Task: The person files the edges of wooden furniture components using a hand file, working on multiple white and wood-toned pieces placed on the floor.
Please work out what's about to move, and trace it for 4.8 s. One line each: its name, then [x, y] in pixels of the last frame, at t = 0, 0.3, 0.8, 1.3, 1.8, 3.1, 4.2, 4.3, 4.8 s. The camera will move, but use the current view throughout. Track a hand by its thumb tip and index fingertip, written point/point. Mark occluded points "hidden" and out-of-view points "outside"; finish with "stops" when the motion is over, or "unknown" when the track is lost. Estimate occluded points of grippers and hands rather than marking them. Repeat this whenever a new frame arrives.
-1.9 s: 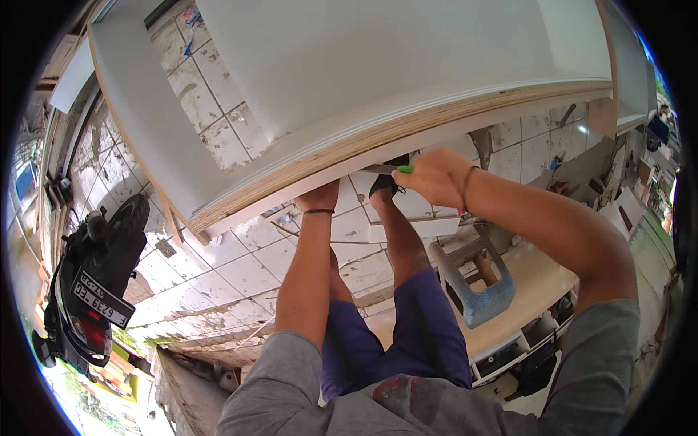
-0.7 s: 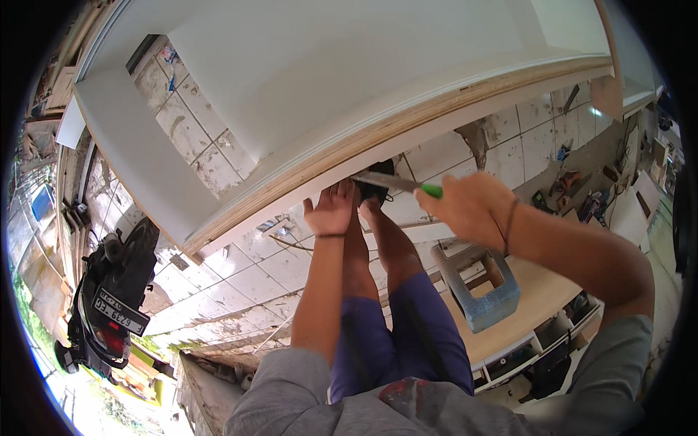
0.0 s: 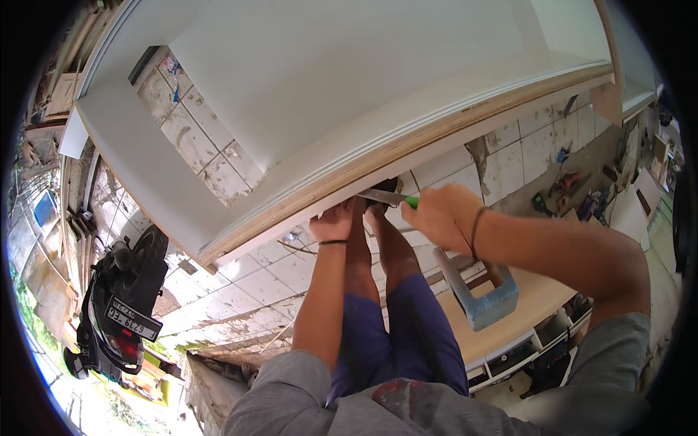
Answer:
metal hand file with green handle: [390, 198] [409, 193] [430, 176] [443, 152] [462, 142] [538, 133] [563, 174] [571, 176] [561, 163]
left hand: [310, 197]/[326, 178] [324, 193]/[339, 175] [350, 179]/[346, 163] [349, 159]/[367, 141] [380, 155]/[389, 138] [424, 141]/[439, 123] [430, 124]/[437, 126] [434, 123]/[440, 124] [452, 143]/[451, 140]
right hand: [423, 224]/[417, 211] [445, 222]/[429, 204] [469, 189]/[453, 174] [471, 162]/[455, 151] [485, 150]/[475, 141] [565, 144]/[560, 137] [578, 203]/[577, 191] [583, 203]/[582, 191] [591, 180]/[582, 165]

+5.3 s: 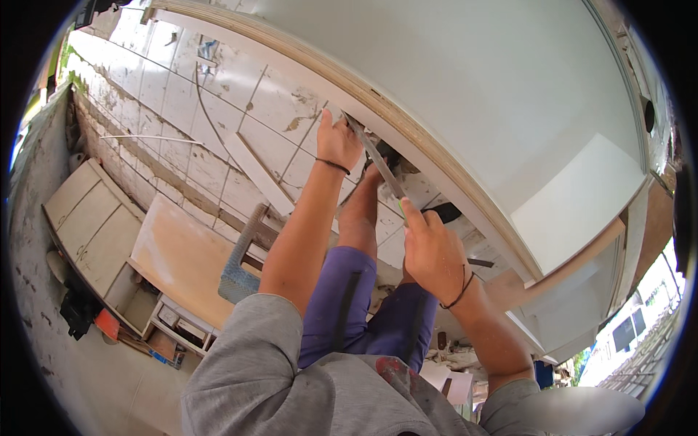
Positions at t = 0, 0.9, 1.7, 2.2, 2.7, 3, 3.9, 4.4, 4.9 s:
metal hand file with green handle: [388, 177] [426, 185] [444, 222] [459, 231] [460, 232] [465, 224] [481, 249] [491, 261] [497, 265]
left hand: [322, 109]/[363, 111] [354, 110]/[384, 106] [383, 131]/[411, 134] [427, 175]/[425, 152] [390, 144]/[422, 150] [386, 143]/[419, 154] [412, 161]/[434, 171] [433, 175]/[449, 182] [440, 193]/[458, 193]
right hand: [409, 235]/[408, 201] [436, 217]/[436, 194] [454, 254]/[453, 233] [465, 264]/[463, 246] [464, 265]/[465, 248] [475, 252]/[473, 236] [487, 278]/[486, 265] [491, 287]/[489, 275] [498, 289]/[497, 278]

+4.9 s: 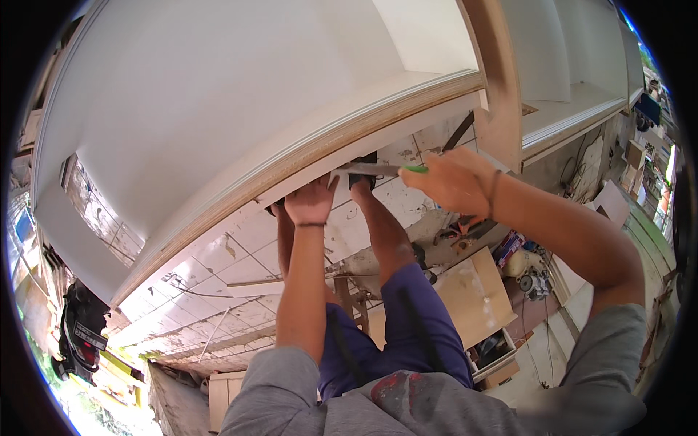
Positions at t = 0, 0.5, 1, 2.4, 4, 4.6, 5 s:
metal hand file with green handle: [382, 170] [395, 148] [434, 198] [448, 147] [470, 122] [474, 116] [495, 120]
left hand: [296, 182]/[306, 159] [326, 152]/[332, 138] [301, 184]/[318, 170] [326, 158]/[348, 132] [403, 127]/[382, 113] [372, 120]/[379, 99] [386, 126]/[402, 104]
right hand: [424, 182]/[408, 173] [430, 161]/[420, 156] [467, 228]/[459, 213] [484, 172]/[472, 148] [508, 134]/[492, 117] [505, 126]/[501, 119] [526, 142]/[517, 124]

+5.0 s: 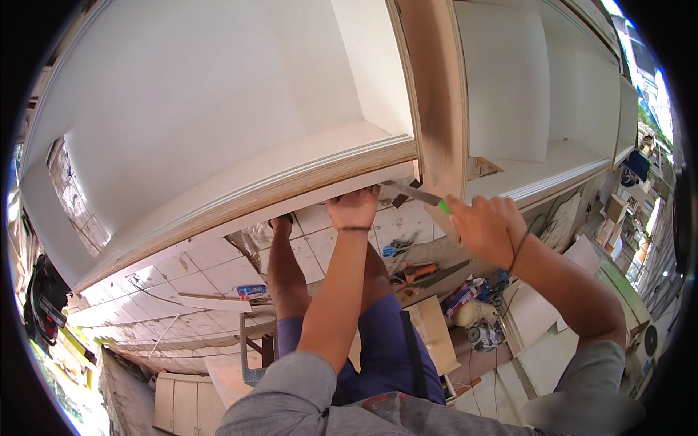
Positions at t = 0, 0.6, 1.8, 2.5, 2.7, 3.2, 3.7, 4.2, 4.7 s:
metal hand file with green handle: [424, 197] [432, 196] [424, 202] [430, 202] [426, 201] [380, 266] [394, 283] [386, 287] [363, 202]
left hand: [324, 182]/[345, 162] [351, 168]/[371, 152] [362, 160]/[380, 148] [365, 160]/[384, 148] [365, 157]/[383, 147] [328, 218]/[333, 214] [237, 244]/[210, 221] [224, 229]/[215, 212] [365, 198]/[342, 134]
right hand: [454, 224]/[449, 203] [464, 235]/[454, 208] [440, 251]/[440, 228] [453, 248]/[456, 232] [446, 246]/[443, 224] [406, 303]/[404, 305] [385, 330]/[390, 328] [367, 327]/[366, 329] [359, 231]/[346, 243]

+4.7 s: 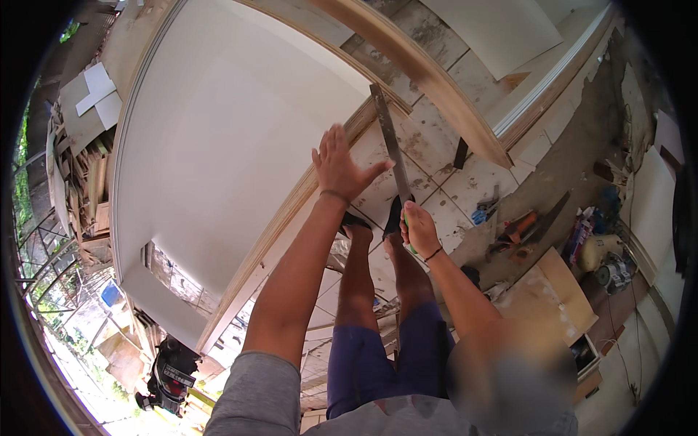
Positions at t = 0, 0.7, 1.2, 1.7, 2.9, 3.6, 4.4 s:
metal hand file with green handle: [399, 174] [367, 155] [373, 156] [349, 144] [421, 143] [360, 178] [359, 165]
left hand: [389, 167]/[337, 127] [374, 140]/[338, 118] [381, 159]/[337, 117] [363, 145]/[335, 121] [370, 141]/[358, 106] [359, 99]/[339, 90] [366, 92]/[317, 62]
right hand: [408, 202]/[404, 219] [375, 182]/[375, 206] [378, 185]/[376, 208] [364, 171]/[361, 196] [444, 156]/[461, 152] [358, 212]/[361, 216] [352, 202]/[355, 207]

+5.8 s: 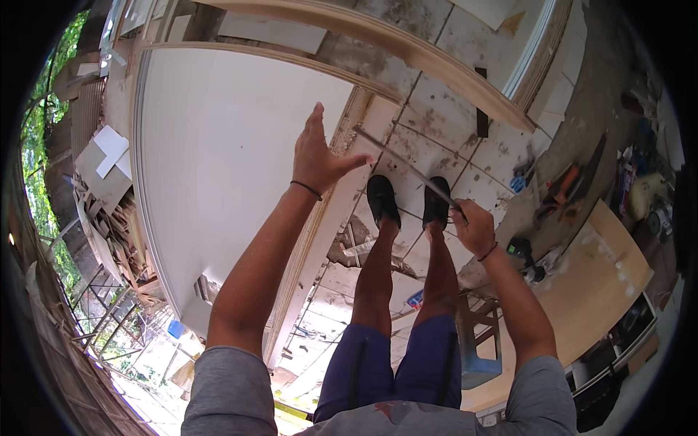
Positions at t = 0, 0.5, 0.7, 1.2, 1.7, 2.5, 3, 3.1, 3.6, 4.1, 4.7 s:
metal hand file with green handle: [428, 183] [438, 175] [387, 178] [326, 171] [322, 167] [374, 207] [451, 196] [450, 184] [433, 129] [430, 122] [427, 128]
left hand: [370, 159]/[316, 105] [371, 166]/[314, 117] [408, 221]/[377, 167] [333, 178]/[327, 161] [337, 165]/[324, 165] [385, 212]/[373, 199] [415, 219]/[399, 199] [381, 192]/[343, 163] [376, 151]/[338, 104] [370, 133]/[329, 95] [354, 125]/[316, 92]
right hand: [451, 214]/[453, 205] [461, 213]/[461, 207] [363, 244]/[367, 231] [402, 158]/[411, 106] [395, 142]/[346, 98] [434, 176]/[451, 130] [464, 261]/[473, 246] [475, 237]/[485, 220] [480, 139]/[483, 120] [467, 127]/[478, 118] [460, 142]/[471, 131]

